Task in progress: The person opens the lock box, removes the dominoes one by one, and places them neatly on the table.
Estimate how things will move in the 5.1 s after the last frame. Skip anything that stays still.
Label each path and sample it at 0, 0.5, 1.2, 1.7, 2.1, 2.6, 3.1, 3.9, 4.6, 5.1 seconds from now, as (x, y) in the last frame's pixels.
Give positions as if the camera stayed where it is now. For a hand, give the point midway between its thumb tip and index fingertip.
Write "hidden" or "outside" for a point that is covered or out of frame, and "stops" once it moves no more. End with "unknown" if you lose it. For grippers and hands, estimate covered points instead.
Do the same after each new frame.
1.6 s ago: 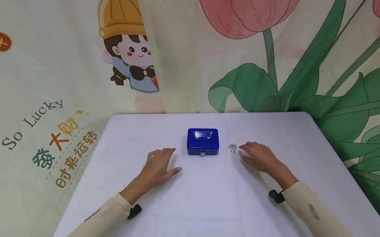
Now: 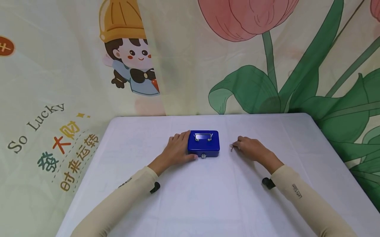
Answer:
small silver keys on a ring: (233, 147) (235, 147) (238, 150) (239, 152) (240, 153) (241, 155) (232, 158) (224, 159) (220, 163) (216, 165)
right hand: (225, 147) (228, 149) (230, 152) (231, 155) (232, 156) (232, 157) (223, 158) (214, 159) (211, 162) (207, 164)

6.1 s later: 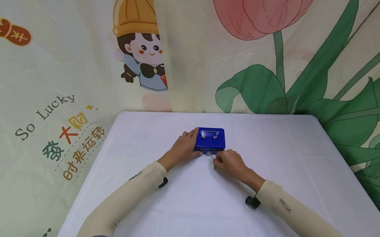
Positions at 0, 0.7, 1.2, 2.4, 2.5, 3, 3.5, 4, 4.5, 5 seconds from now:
right hand: (204, 160) (203, 158) (202, 160) (198, 161) (198, 161) (196, 160) stops

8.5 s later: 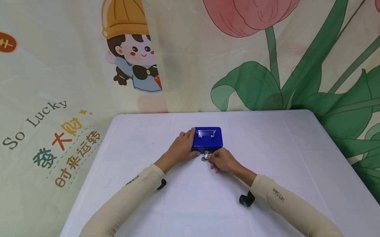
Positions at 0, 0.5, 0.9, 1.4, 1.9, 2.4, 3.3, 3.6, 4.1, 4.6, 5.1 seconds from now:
right hand: (199, 159) (199, 161) (200, 159) (203, 150) (207, 142) (208, 142) (207, 141) (207, 140) (207, 140) stops

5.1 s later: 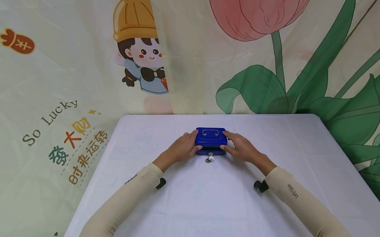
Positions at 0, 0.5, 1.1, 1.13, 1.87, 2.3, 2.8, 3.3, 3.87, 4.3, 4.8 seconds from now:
left hand: (190, 138) (190, 137) (190, 136) (190, 136) (189, 134) (189, 133) (189, 132) (189, 130) (189, 128) (189, 127) (189, 125)
right hand: (211, 139) (212, 139) (212, 138) (212, 138) (212, 136) (212, 135) (212, 134) (212, 133) (212, 131) (212, 129) (213, 126)

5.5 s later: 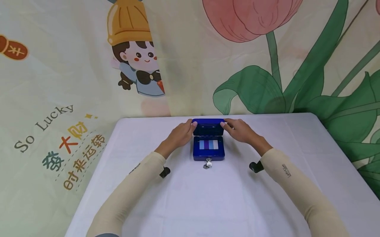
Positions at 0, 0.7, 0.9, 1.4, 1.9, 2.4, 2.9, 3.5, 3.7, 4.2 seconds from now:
left hand: (185, 122) (185, 120) (185, 120) (186, 123) (187, 129) (190, 141) (191, 146) stops
right hand: (211, 122) (211, 121) (211, 120) (211, 120) (214, 123) (210, 129) (200, 138) (195, 144) (194, 145) (193, 147)

